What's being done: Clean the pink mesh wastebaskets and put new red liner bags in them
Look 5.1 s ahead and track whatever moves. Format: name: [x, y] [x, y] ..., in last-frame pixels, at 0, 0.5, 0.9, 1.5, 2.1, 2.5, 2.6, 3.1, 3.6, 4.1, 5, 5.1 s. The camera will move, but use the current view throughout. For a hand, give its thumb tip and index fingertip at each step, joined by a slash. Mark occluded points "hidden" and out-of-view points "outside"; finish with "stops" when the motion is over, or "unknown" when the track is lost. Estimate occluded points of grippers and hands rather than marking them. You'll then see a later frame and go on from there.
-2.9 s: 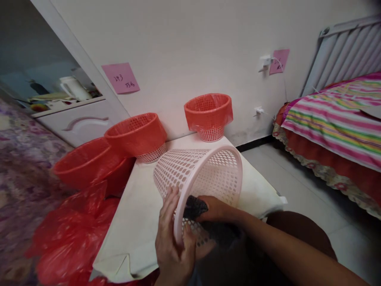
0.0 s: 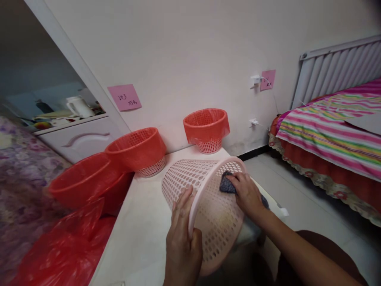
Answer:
pink mesh wastebasket: [204, 205] [206, 201] [193, 214] [193, 208] [193, 199] [201, 201] [202, 207] [204, 201] [203, 208] [202, 196] [205, 199] [203, 200]
dark gray cleaning cloth: [230, 184] [211, 241] [215, 187] [212, 239] [212, 227] [206, 224] [235, 215] [218, 243] [225, 198] [220, 248] [221, 238] [223, 232]
left hand: [190, 226]/[195, 194] [186, 239]/[177, 216] [179, 232]/[186, 194] [186, 235]/[178, 203] [196, 237]/[178, 216] [183, 237]/[184, 204] [186, 239]/[192, 203] [191, 233]/[197, 197] [183, 236]/[191, 199] [188, 220]/[190, 196] [190, 241]/[176, 217] [189, 239]/[180, 211]
right hand: [238, 191]/[226, 180] [208, 243]/[198, 226] [220, 190]/[210, 180] [203, 234]/[196, 224] [211, 220]/[202, 207] [212, 221]/[200, 210] [216, 200]/[207, 192] [191, 228]/[185, 216] [233, 201]/[219, 191] [215, 246]/[204, 235] [218, 232]/[208, 222] [220, 223]/[210, 212]

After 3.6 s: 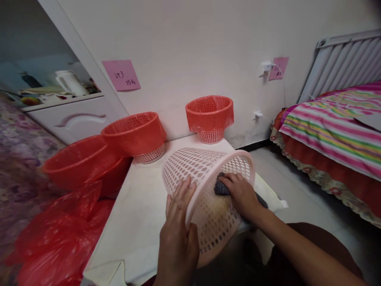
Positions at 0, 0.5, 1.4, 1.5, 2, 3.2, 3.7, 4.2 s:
pink mesh wastebasket: [207, 195] [206, 183] [207, 187] [206, 187] [207, 185] [215, 192] [224, 194] [221, 192]
dark gray cleaning cloth: [225, 187] [219, 233] [219, 224] [221, 219] hidden hidden hidden [230, 232]
left hand: [184, 221]/[195, 185] [190, 206]/[193, 182] [190, 227]/[177, 203] [189, 225]/[182, 197] [195, 216]/[197, 184] [201, 221]/[203, 189] [227, 233]/[235, 208] [202, 229]/[209, 202]
right hand: [233, 190]/[219, 180] [213, 231]/[203, 220] [216, 219]/[206, 209] [219, 210]/[209, 199] unknown

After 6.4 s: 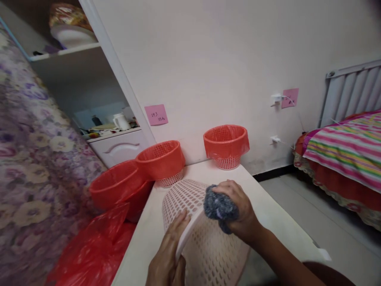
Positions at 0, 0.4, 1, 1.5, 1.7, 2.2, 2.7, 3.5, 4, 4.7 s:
pink mesh wastebasket: [202, 229] [194, 244] [181, 275] [181, 278] [169, 278] [170, 281] [172, 275] [178, 264] [186, 267] [185, 265]
dark gray cleaning cloth: [220, 207] [247, 241] [208, 256] [250, 276] [233, 265] outside [230, 260] [246, 268] outside outside
left hand: [179, 251]/[188, 223] [164, 271]/[172, 241] outside/[166, 256] outside/[147, 275] outside/[141, 277] outside/[136, 283] outside/[144, 267] outside/[141, 270] outside/[146, 264] outside/[144, 264]
right hand: [222, 212]/[214, 192] [245, 220]/[246, 214] [210, 253]/[198, 232] [244, 257]/[249, 245] [223, 250]/[226, 227] [238, 275]/[241, 264] [220, 244]/[223, 219] [234, 250]/[240, 229] [245, 281]/[247, 268] [244, 264]/[248, 253]

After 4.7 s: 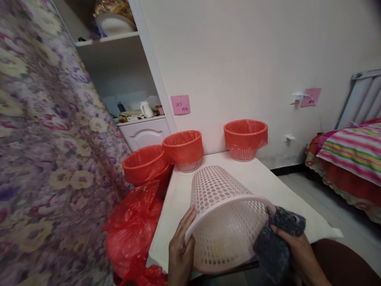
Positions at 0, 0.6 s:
left hand: [192, 233]/[195, 214] [185, 228]/[182, 215]

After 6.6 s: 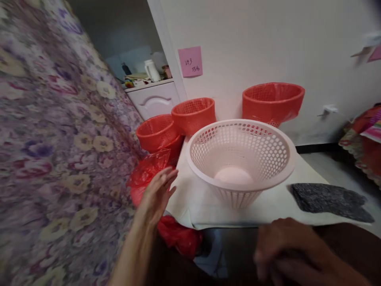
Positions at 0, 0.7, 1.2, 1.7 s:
red plastic liner bag: [169, 230] [157, 225] [123, 239] [130, 263]
left hand: [168, 174]/[173, 171] [164, 236]/[170, 228] [101, 240]/[105, 242] [142, 226]/[145, 219]
right hand: [281, 272]/[268, 270] [242, 248]/[236, 247] [234, 254]/[230, 253] [232, 259]/[227, 255]

